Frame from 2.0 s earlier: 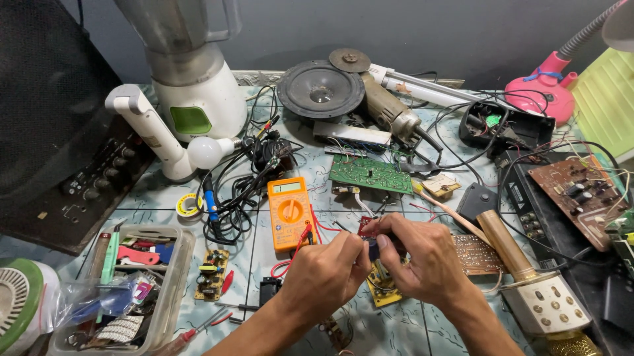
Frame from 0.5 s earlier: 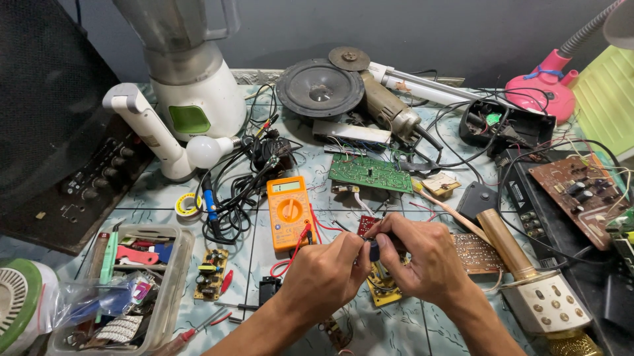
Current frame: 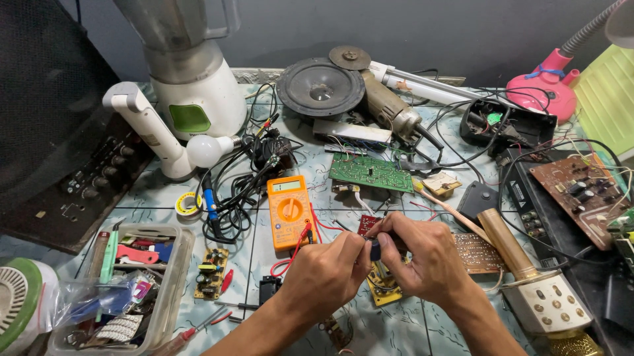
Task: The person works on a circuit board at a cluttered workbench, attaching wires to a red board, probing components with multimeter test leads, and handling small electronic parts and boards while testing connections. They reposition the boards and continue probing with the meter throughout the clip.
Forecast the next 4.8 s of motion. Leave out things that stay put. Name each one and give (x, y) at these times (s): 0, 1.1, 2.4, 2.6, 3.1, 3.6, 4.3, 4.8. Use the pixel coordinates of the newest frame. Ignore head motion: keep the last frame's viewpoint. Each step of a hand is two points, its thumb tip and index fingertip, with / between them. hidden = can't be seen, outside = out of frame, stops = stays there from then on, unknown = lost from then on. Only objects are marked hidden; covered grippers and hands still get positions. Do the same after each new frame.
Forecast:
right hand: (381, 236)/(374, 237) (382, 235)/(375, 236) (379, 238)/(376, 240) (378, 236)/(376, 237) (378, 236)/(383, 244) (379, 235)/(383, 243) (378, 236)/(382, 247) (378, 236)/(387, 248)

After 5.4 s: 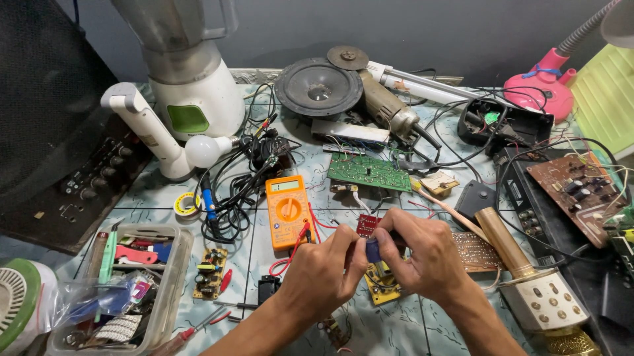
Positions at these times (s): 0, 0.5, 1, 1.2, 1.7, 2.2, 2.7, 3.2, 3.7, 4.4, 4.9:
small blue capacitor: (372, 250) (374, 242) (365, 233) (356, 225) (358, 227) (393, 196) (398, 194) hidden hidden (395, 212) (395, 212)
red multimeter probe: (350, 253) (352, 251) (343, 240) (334, 235) (334, 236) (333, 239) (344, 237) (350, 236) (353, 237) hidden hidden
black multimeter probe: (399, 240) (403, 237) (409, 228) (398, 234) (408, 225) (418, 215) hidden hidden hidden (460, 262) (471, 339)
left hand: (365, 246)/(355, 250) (383, 259)/(374, 227) (376, 250)/(360, 226) (366, 238)/(356, 224) (369, 241)/(361, 226) (361, 235)/(348, 219) (363, 247)/(349, 235) (362, 247)/(351, 239) (363, 245)/(349, 242) (368, 253)/(364, 232) (397, 288)/(390, 274)
right hand: (378, 232)/(384, 242) (382, 226)/(386, 236) (389, 214)/(387, 218) (377, 231)/(370, 211) (359, 243)/(360, 219) (389, 207)/(398, 191) (396, 200)/(397, 191) (393, 200)/(400, 201) (387, 207)/(390, 200) (454, 281)/(455, 234) (473, 340)/(468, 320)

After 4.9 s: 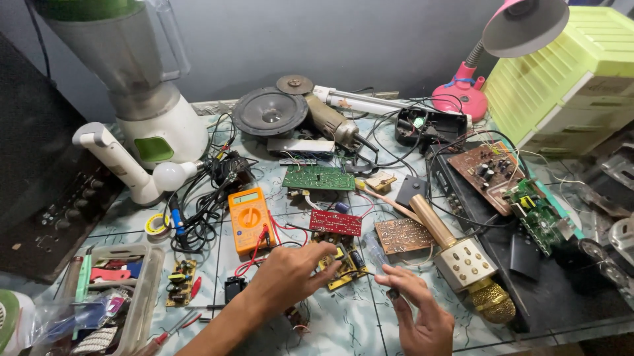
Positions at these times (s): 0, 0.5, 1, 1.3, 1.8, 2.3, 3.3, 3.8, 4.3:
red multimeter probe: hidden (323, 286) hidden hidden hidden hidden hidden (335, 258) (340, 265)
black multimeter probe: (393, 293) (394, 290) (378, 290) (376, 289) (376, 289) (375, 289) (370, 288) (365, 288) (365, 286)
left hand: (340, 266)/(333, 256) (339, 289)/(329, 278) (333, 285)/(319, 271) (332, 281)/(318, 270) (326, 272)/(313, 263) (328, 268)/(313, 262) (310, 258)/(339, 229) (334, 259)/(338, 257) (344, 273)/(343, 260)
right hand: (395, 294)/(390, 278) (397, 289)/(404, 263) (377, 287)/(381, 256) (375, 288)/(377, 260) (374, 288)/(375, 264) (374, 288)/(374, 267) (368, 294)/(365, 274) (365, 296)/(362, 272) (366, 295)/(363, 266)

